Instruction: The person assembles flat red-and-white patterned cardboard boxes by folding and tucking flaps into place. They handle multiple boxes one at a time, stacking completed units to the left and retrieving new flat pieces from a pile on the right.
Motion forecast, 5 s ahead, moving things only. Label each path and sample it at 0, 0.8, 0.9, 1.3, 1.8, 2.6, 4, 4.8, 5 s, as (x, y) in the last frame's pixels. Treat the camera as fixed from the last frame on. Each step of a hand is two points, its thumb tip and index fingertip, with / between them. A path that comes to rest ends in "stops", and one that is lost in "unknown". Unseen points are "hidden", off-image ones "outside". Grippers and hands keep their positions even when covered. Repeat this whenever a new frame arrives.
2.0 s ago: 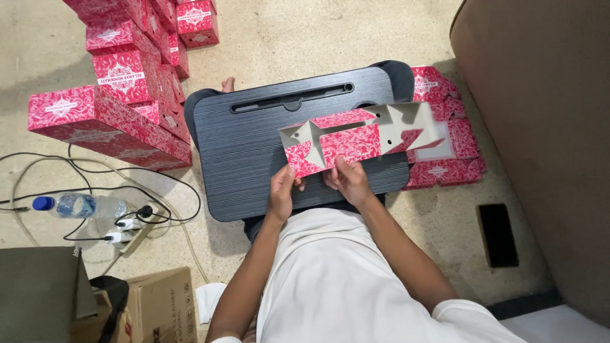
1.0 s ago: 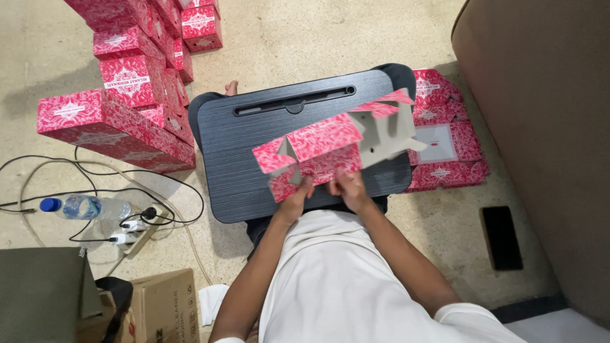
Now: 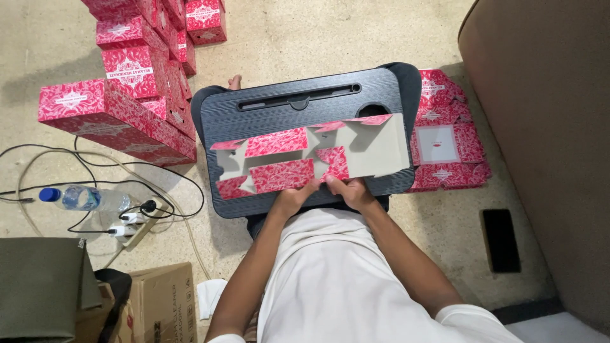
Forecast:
red-and-white patterned cardboard box: (310, 157) (302, 153) (303, 152) (298, 151) (283, 139) (280, 132) (304, 119) (302, 117) (310, 118)
left hand: (322, 182)/(315, 183) (301, 179)/(297, 176) (306, 177)/(304, 174) (318, 177)/(318, 188) (300, 163)/(303, 177) (304, 162)/(308, 166) (327, 184)/(324, 187) stops
right hand: (326, 176)/(333, 193) (327, 173)/(332, 186) (328, 172)/(336, 190) (330, 167)/(325, 189) (361, 170)/(337, 180) (344, 191)/(333, 178) (335, 174)/(348, 157) (368, 159)/(357, 141) (372, 161)/(374, 142)

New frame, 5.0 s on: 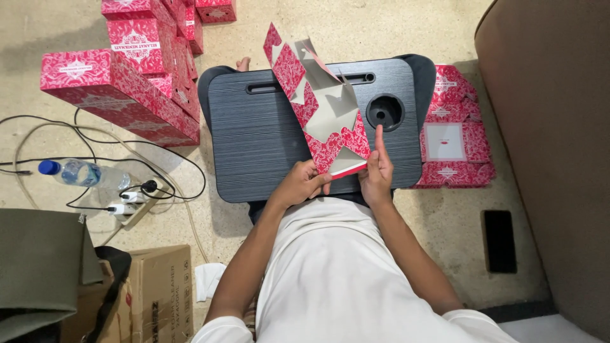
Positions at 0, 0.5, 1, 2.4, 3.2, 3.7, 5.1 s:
red-and-white patterned cardboard box: (319, 108) (316, 108) (309, 109) (333, 117) (333, 124) (325, 124) (345, 122)
left hand: (331, 178)/(327, 182) (333, 177)/(330, 181) (334, 192)/(329, 195) (300, 145)/(291, 145) (309, 153)/(304, 154) (308, 156)/(304, 156) (274, 149)/(272, 153)
right hand: (378, 156)/(381, 136) (373, 156)/(384, 134) (357, 159)/(394, 116) (354, 138)/(355, 134) (340, 151)/(339, 143) (337, 153)/(337, 138) (352, 147)/(350, 143)

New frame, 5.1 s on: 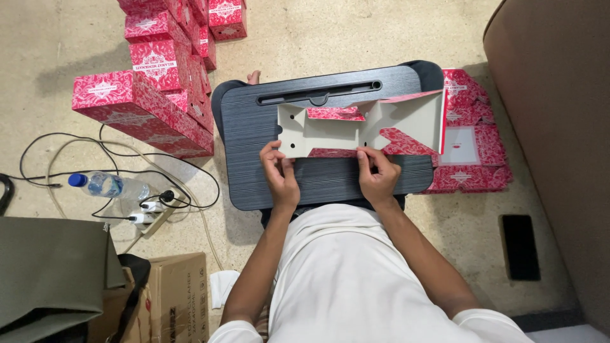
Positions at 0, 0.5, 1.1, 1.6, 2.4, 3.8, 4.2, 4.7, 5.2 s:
red-and-white patterned cardboard box: (353, 128) (351, 131) (353, 132) (344, 118) (311, 153) (298, 142) (312, 142) (291, 153) (297, 168)
left hand: (284, 157)/(282, 160) (308, 160)/(298, 163) (313, 162)/(314, 166) (329, 169)/(331, 166) (355, 197)/(359, 166) (282, 161)/(299, 122) (344, 176)/(351, 137) (317, 167)/(318, 168) (325, 191)/(332, 182)
right hand: (361, 152)/(359, 148) (347, 161)/(345, 159) (347, 163)/(344, 161) (354, 157)/(358, 138) (342, 170)/(350, 135) (337, 165)/(338, 164) (339, 169)/(341, 165) (343, 164)/(343, 163) (352, 183)/(345, 168)

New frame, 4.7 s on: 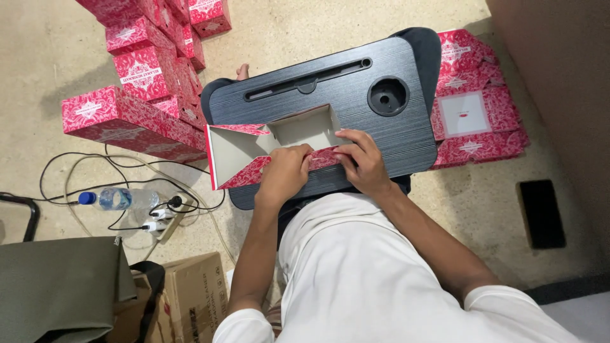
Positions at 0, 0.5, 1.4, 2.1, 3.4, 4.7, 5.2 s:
red-and-white patterned cardboard box: (281, 148) (285, 164) (297, 187) (301, 175) (314, 168) (301, 137) (291, 147)
left hand: (310, 159)/(312, 159) (318, 183)/(325, 173) (326, 200)/(320, 160) (329, 191)/(316, 156) (328, 186)/(333, 166) (305, 162)/(286, 154) (270, 151)/(242, 123)
right hand: (335, 153)/(335, 152) (342, 174)/(334, 158) (324, 187)/(338, 198) (340, 179)/(353, 192) (339, 176)/(346, 189) (342, 158)/(354, 132) (311, 124)/(321, 81)

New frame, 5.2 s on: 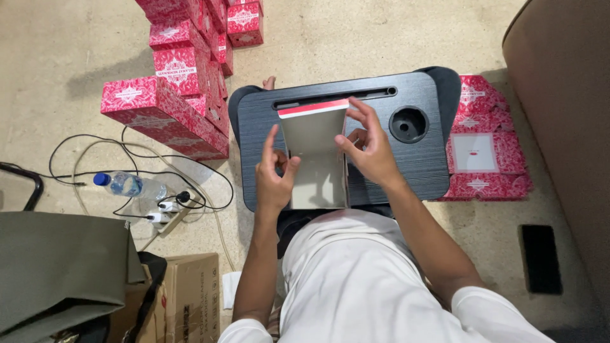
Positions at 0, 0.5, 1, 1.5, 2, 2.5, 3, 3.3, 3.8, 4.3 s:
red-and-white patterned cardboard box: (316, 157) (320, 165) (323, 167) (324, 168) (326, 161) (332, 155) (327, 159) (327, 159) (325, 160) (329, 156)
left hand: (298, 158)/(273, 128) (293, 163)/(288, 141) (292, 164)/(290, 140) (293, 165)/(292, 140) (294, 166)/(293, 138) (301, 173)/(299, 143) (311, 181)/(313, 158) (312, 194)/(317, 156) (320, 195)/(321, 162) (317, 186)/(313, 152)
right hand: (339, 138)/(354, 100) (343, 151)/(345, 116) (346, 154)/(346, 122) (348, 155)/(348, 127) (346, 161)/(348, 134) (343, 169)/(346, 145) (343, 191)/(336, 162) (344, 187)/(335, 167) (338, 192)/(331, 171) (349, 178)/(346, 157)

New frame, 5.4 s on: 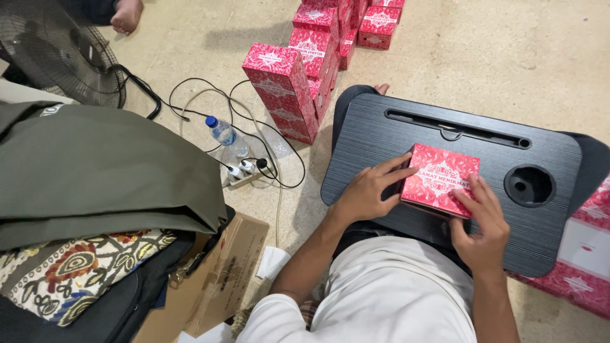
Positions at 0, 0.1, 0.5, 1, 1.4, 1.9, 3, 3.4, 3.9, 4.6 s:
red-and-white patterned cardboard box: (440, 181) (440, 181) (440, 176) (441, 174) (444, 171) (448, 163) (448, 91) (429, 24) (415, 72) (241, 38)
left hand: (396, 196)/(417, 168) (395, 197)/(417, 166) (407, 198)/(419, 171) (412, 195)/(421, 169) (413, 191)/(410, 156) (415, 178)/(400, 182) (410, 119)/(400, 103) (445, 63)/(384, 20) (377, 101)/(387, 84) (281, 63)/(233, 47)
right hand: (460, 214)/(456, 191) (449, 213)/(452, 193) (447, 210)/(448, 192) (447, 208)/(447, 189) (457, 208)/(459, 183) (461, 199)/(466, 208) (462, 125)/(496, 96) (440, 63)/(466, 28) (461, 62)/(446, 48) (492, 49)/(449, 52)

